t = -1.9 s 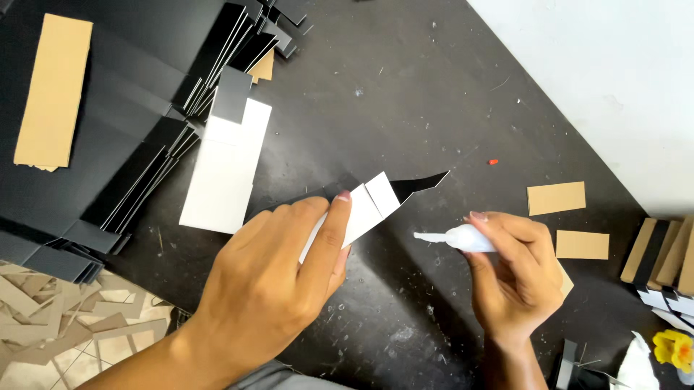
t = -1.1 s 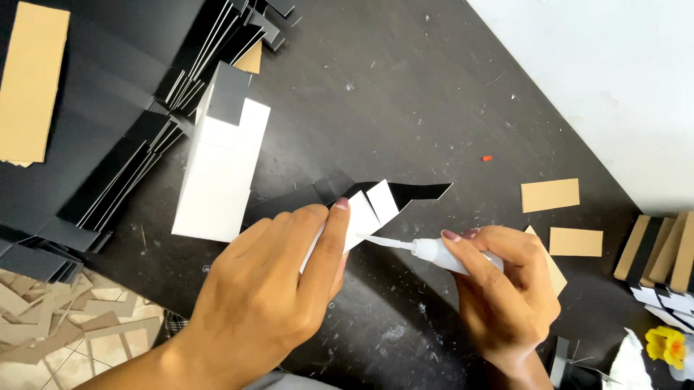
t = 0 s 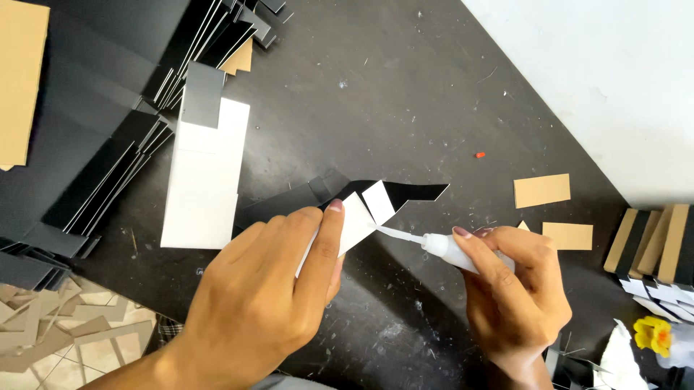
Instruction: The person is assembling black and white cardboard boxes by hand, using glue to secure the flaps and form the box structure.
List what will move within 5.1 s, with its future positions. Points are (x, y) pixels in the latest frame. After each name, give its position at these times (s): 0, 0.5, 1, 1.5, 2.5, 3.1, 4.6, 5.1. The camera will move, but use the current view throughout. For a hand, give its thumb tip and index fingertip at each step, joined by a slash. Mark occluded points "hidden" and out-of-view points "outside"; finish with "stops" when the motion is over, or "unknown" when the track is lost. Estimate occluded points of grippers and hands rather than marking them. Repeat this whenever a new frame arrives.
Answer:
black and white cardboard box: (295, 202) (287, 203) (292, 196) (302, 189) (298, 194) (297, 194) (308, 189) (309, 191)
small white glue bottle: (453, 250) (434, 262) (468, 232) (433, 141) (418, 140) stops
left hand: (332, 237)/(336, 209) (328, 220)/(330, 209) (334, 234)/(336, 203) (327, 229)/(330, 197) (339, 237)/(341, 207) (331, 226)/(339, 220) (344, 238)/(352, 210) (342, 240)/(354, 213)
right hand: (475, 240)/(461, 235) (459, 249)/(446, 244) (468, 234)/(485, 215) (423, 151)/(431, 139) (404, 243)/(418, 200) (376, 258)/(386, 217) (389, 233)/(370, 224) (396, 235)/(366, 235)

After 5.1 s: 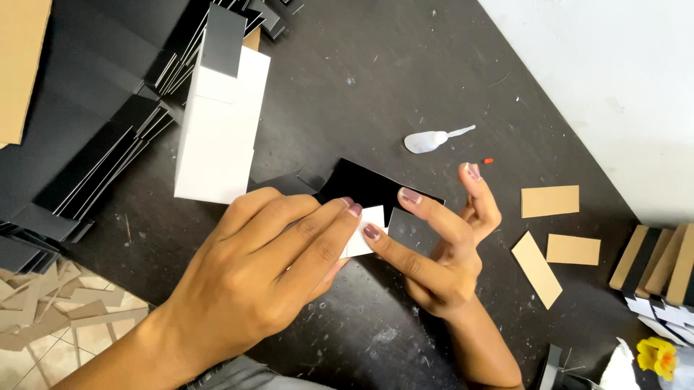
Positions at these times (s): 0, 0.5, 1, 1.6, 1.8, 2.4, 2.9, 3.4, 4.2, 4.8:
black and white cardboard box: (309, 186) (295, 188) (280, 176) (245, 184) (264, 180) (251, 160) (264, 167) (245, 167) (272, 203) (305, 211)
left hand: (340, 239)/(354, 212) (333, 267)/(378, 225) (300, 255)/(354, 232) (331, 271)/(330, 256) (323, 268)/(325, 257) (286, 250)/(323, 244) (256, 250)/(271, 277) (265, 263)/(255, 293) (146, 292)/(176, 266) (309, 322)/(338, 281)
right hand: (397, 238)/(366, 236) (359, 252)/(350, 263) (353, 257)/(342, 265) (342, 290)/(393, 197) (329, 276)/(381, 196) (360, 226)/(352, 232) (358, 228)/(352, 211) (346, 212)/(345, 217) (379, 226)/(378, 226) (342, 280)/(331, 250)

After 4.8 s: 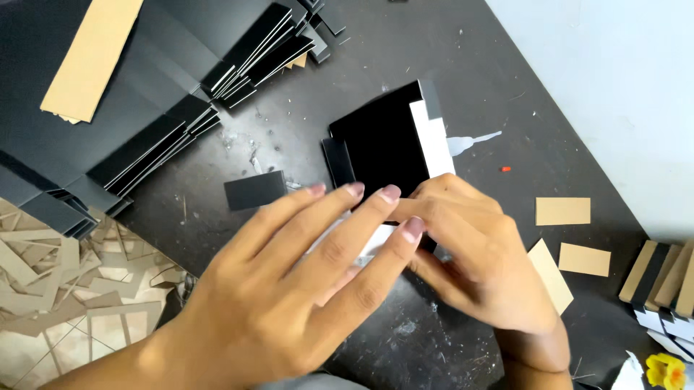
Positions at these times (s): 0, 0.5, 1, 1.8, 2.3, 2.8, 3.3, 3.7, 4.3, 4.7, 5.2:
black and white cardboard box: (374, 179) (385, 169) (389, 161) (386, 157) (383, 158) stops
small white glue bottle: (459, 145) (459, 145) (459, 145) (471, 249) (452, 274) (448, 272) (450, 266) (446, 260) (446, 261) (448, 262) (452, 272)
left hand: (384, 261)/(408, 230) (355, 209)/(361, 206) (360, 203)/(403, 202) (360, 192)/(422, 181) (363, 193)/(425, 173) (362, 192)/(405, 187) (365, 188)/(421, 181) stops
right hand: (398, 241)/(386, 219) (432, 213)/(403, 214) (456, 162)/(498, 131) (457, 257)/(475, 232) (431, 276)/(463, 256) (427, 274)/(458, 253) (427, 270)/(458, 248) (426, 265)/(452, 242) (427, 264)/(449, 241) (429, 265)/(451, 243) (428, 276)/(456, 251)

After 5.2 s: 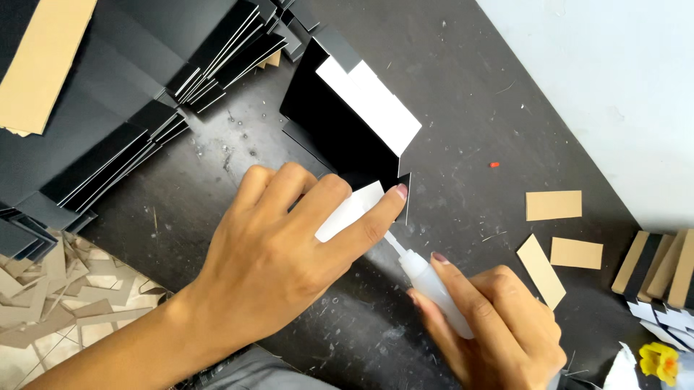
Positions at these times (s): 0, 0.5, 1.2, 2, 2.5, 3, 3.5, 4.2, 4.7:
black and white cardboard box: (355, 166) (354, 168) (352, 164) (360, 157) (362, 152) (361, 164) (360, 167) (357, 165) (355, 164)
small white glue bottle: (430, 287) (437, 306) (458, 299) (433, 146) (429, 140) stops
left hand: (334, 195)/(397, 191) (337, 196)/(397, 192) (336, 191)/(388, 185) (359, 213)/(388, 175) (360, 216)/(383, 177) (372, 216)/(401, 180) (370, 201)/(414, 172) (376, 207)/(419, 186) (367, 200)/(416, 182)
right hand: (412, 284)/(440, 258) (423, 296)/(447, 274) (441, 301)/(467, 266) (420, 152)/(428, 142) (457, 191)/(464, 168) (402, 227)/(403, 210) (401, 230)/(392, 216) (403, 229)/(392, 220) (410, 243)/(381, 228)

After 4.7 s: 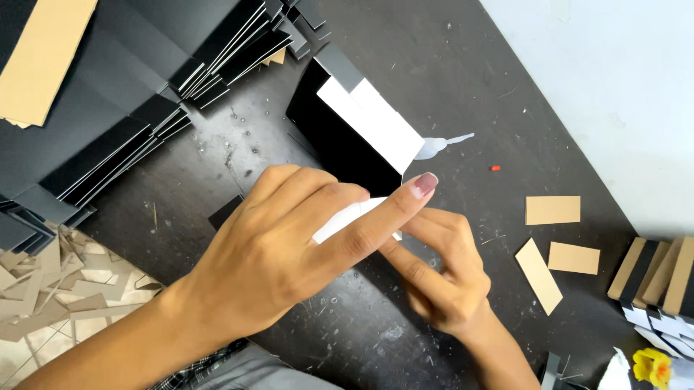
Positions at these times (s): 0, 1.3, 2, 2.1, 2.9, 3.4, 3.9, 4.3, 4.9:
black and white cardboard box: (356, 171) (333, 191) (342, 182) (340, 181) (348, 180) (337, 192) (357, 191) stops
left hand: (367, 208)/(418, 193) (396, 228)/(342, 226) (405, 185)/(350, 212) (397, 186)/(340, 206) (285, 254)/(263, 215) (293, 267)/(308, 220) (306, 266)/(335, 228) (295, 244)/(324, 213) (278, 228)/(292, 234)
right hand: (409, 252)/(380, 236) (322, 329)/(446, 227) (311, 259)/(441, 190) (310, 261)/(441, 192) (359, 253)/(391, 202) (329, 267)/(346, 236) (340, 268)/(360, 251) (336, 269)/(364, 253) (333, 261)/(367, 247)

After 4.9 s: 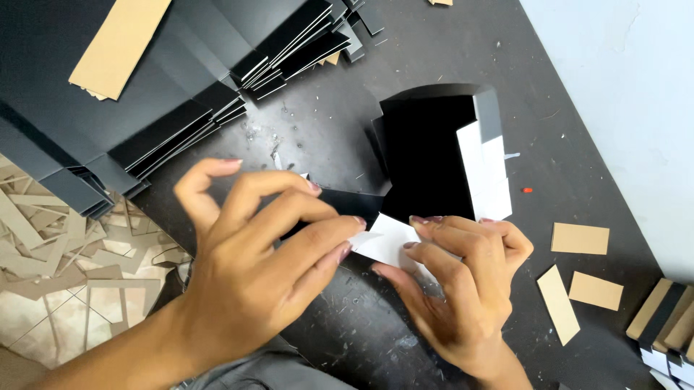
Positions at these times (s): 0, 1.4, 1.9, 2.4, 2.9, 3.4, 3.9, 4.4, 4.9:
black and white cardboard box: (418, 195) (417, 181) (431, 184) (422, 184) (412, 177) stops
small white glue bottle: (510, 156) (510, 156) (510, 156) (491, 164) (502, 256) (469, 259) (453, 258) (452, 257) (474, 257)
left hand: (340, 221)/(353, 229) (344, 226)/(361, 254) (341, 238)/(343, 249) (359, 254)/(343, 243) (360, 239)/(337, 247) stops
right hand: (378, 261)/(415, 251) (394, 253)/(421, 233) (547, 215)/(596, 200) (460, 168)/(469, 152) (476, 256)/(497, 233) (464, 250)/(464, 235) (461, 252)/(454, 235) (458, 254)/(456, 239) (483, 255)/(473, 244)

